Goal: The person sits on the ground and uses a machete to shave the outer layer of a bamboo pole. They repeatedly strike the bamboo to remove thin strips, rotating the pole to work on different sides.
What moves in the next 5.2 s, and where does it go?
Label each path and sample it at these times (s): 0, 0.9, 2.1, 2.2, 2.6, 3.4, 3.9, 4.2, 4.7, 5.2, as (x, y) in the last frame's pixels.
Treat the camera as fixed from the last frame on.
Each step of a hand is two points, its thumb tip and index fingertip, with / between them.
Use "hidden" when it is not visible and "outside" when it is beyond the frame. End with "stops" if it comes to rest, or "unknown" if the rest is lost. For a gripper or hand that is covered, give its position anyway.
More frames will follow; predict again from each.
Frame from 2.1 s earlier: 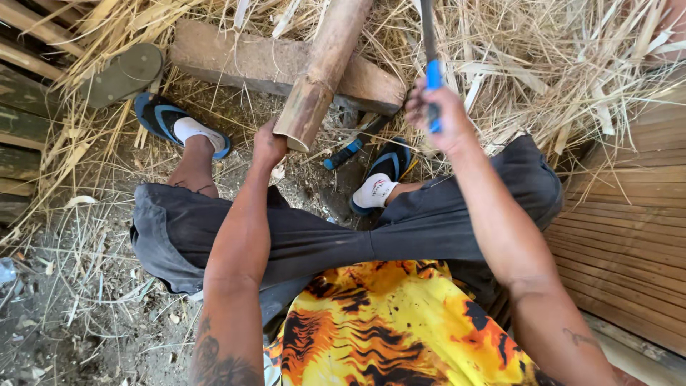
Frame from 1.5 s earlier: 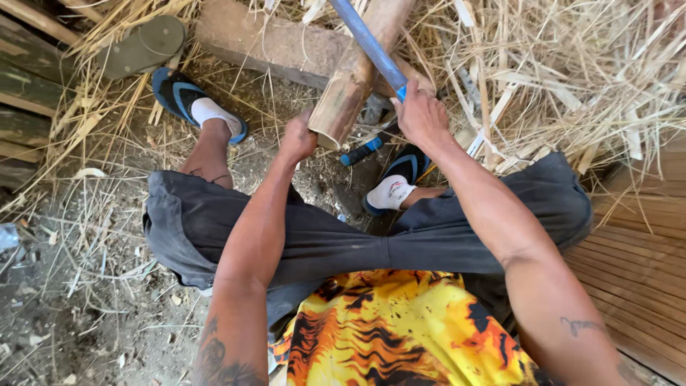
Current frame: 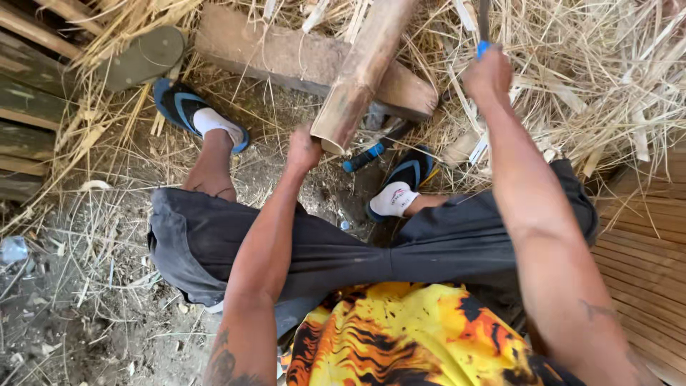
machete with blue handle: (485, 24) (460, 28) (326, 137) (396, 47) (319, 134) (316, 136) (406, 29) (315, 124) (399, 31) (334, 108)
left hand: (320, 135)/(319, 125) (319, 136)/(316, 122) (333, 146)/(323, 117) (329, 143)/(330, 124) (327, 137)/(327, 128) (325, 134)/(327, 133) (320, 142)/(324, 132) (323, 130)/(325, 126) (322, 138)/(327, 129) (329, 144)/(322, 130)
right hand: (469, 61)/(480, 54) (452, 51)/(463, 60) (383, 137)/(390, 131) (420, 82)/(426, 80) (376, 132)/(384, 127) (374, 130)/(379, 125) (420, 68)/(430, 63) (378, 119)/(381, 116) (415, 78)/(428, 73) (388, 117)/(393, 115)

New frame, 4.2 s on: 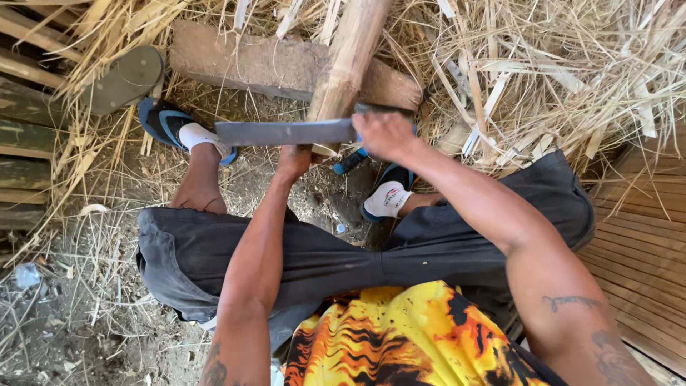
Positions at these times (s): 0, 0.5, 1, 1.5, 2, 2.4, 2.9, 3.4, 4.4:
bamboo pole: (344, 73) (347, 73) (350, 75) (357, 65) (349, 62) (352, 62) (350, 69) (357, 62) (357, 65)
machete with blue handle: (305, 132) (382, 31) (322, 115) (377, 27) (315, 104) (322, 81) (380, 34) (320, 138) (332, 84)
left hand: (315, 137)/(317, 132) (314, 145)/(319, 135) (323, 150)/(314, 136) (328, 153)/(315, 134) (317, 146)/(313, 130) (320, 148)/(315, 129) (316, 143)/(319, 134) (328, 148)/(326, 133) (327, 146)/(319, 134)
right hand: (369, 122)/(371, 118) (403, 77)/(416, 70) (378, 119)/(383, 116) (415, 70)/(424, 64) (373, 114)/(378, 111) (376, 111)/(380, 100) (410, 79)/(415, 76) (378, 134)/(381, 129) (393, 98)/(397, 93)

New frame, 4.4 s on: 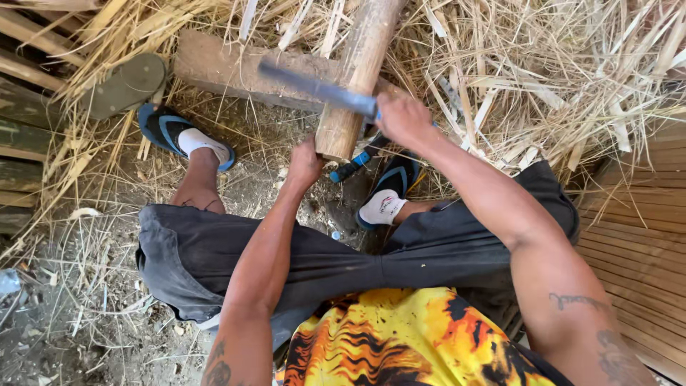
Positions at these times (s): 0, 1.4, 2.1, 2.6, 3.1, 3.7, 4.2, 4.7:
machete with blue handle: (332, 93) (326, 125) (319, 115) (328, 106) (411, 44) (333, 94) (353, 90) (342, 86)
right hand: (390, 109)/(394, 105) (384, 120)/(389, 121) (379, 125)/(384, 124) (385, 120)/(388, 116) (424, 86)/(434, 80) (382, 126)/(386, 119) (399, 125)/(402, 117) (397, 107)/(397, 103)

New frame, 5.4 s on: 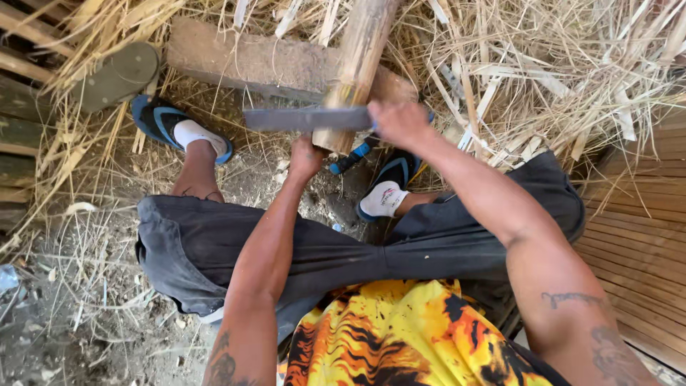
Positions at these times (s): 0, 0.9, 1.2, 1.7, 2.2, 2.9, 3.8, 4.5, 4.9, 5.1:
bamboo pole: (354, 73) (357, 74) (367, 78) (362, 74) (360, 81) (356, 77) stops
machete with blue handle: (326, 119) (389, 34) (356, 72) (333, 113) (342, 84) (324, 109) (381, 40) (332, 95) (330, 106) (405, 33)
right hand: (383, 113)/(387, 115) (408, 80)/(418, 74) (392, 113)/(404, 99) (387, 131)/(390, 126) (389, 121)/(393, 111) (379, 132)/(382, 126) (408, 87)/(412, 76) (393, 108)/(393, 106) (390, 117)/(389, 109) (421, 79)/(429, 70)

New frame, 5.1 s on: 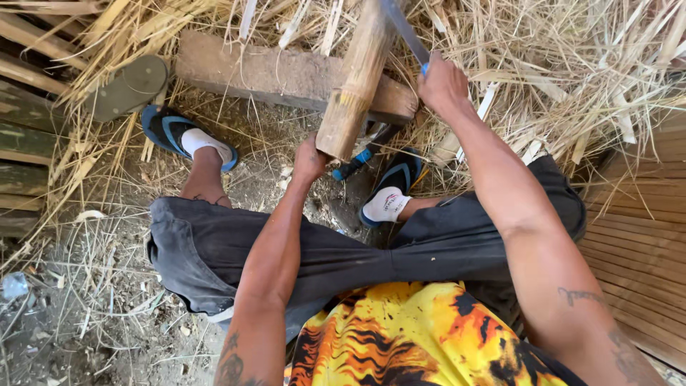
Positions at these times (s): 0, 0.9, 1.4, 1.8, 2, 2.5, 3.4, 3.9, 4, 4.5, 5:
bamboo pole: (360, 76) (359, 80) (361, 80) (364, 79) (362, 76) (363, 79) (370, 83) stops
machete with blue handle: (407, 32) (359, 62) (337, 89) (373, 45) (324, 113) (365, 50) (386, 52) (351, 91) (336, 106) (323, 127) (378, 49)
left hand: (333, 153)/(322, 133) (315, 145)/(314, 139) (323, 144)/(322, 132) (326, 147)/(323, 136) (329, 145)/(324, 130) (329, 149)/(324, 136) (327, 145)/(324, 135) (327, 146)/(329, 132) (324, 142)/(327, 132) (324, 141)/(328, 133) (328, 147)/(326, 138)
right hand: (424, 78)/(433, 69) (400, 94)/(405, 87) (385, 122)/(388, 115) (410, 90)/(411, 87) (389, 123)/(387, 120) (404, 97)/(406, 91) (415, 103)/(426, 93) (390, 125)/(398, 115) (391, 128)/(395, 122) (385, 140)/(388, 135) (408, 91)/(418, 82)

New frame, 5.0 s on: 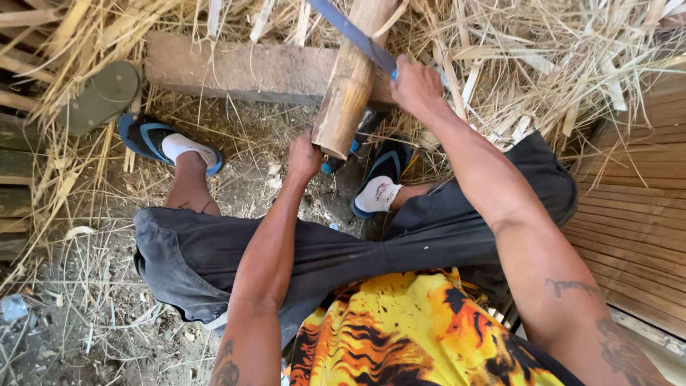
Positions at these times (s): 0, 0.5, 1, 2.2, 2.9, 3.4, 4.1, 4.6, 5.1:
bamboo pole: (352, 77) (359, 74) (360, 81) (354, 71) (352, 76) (358, 73) (362, 70) (358, 74) (321, 55)
machete with blue handle: (359, 39) (394, 35) (340, 78) (322, 106) (340, 77) (330, 93) (357, 57) (365, 56) (366, 45)
left hand: (317, 143)/(315, 134) (315, 141)/(314, 131) (321, 139)/(323, 125) (323, 134)/(322, 123) (321, 139)/(322, 128) (323, 140)/(323, 131) (324, 137)/(322, 126) (329, 142)/(322, 132) (293, 121)/(290, 89)
right hand: (393, 79)/(402, 70) (419, 79)/(429, 71) (383, 113)/(391, 105) (382, 126)/(384, 117) (381, 108)/(390, 98) (385, 123)/(389, 116) (406, 94)/(407, 87) (409, 91)/(411, 84) (391, 91)/(405, 80)

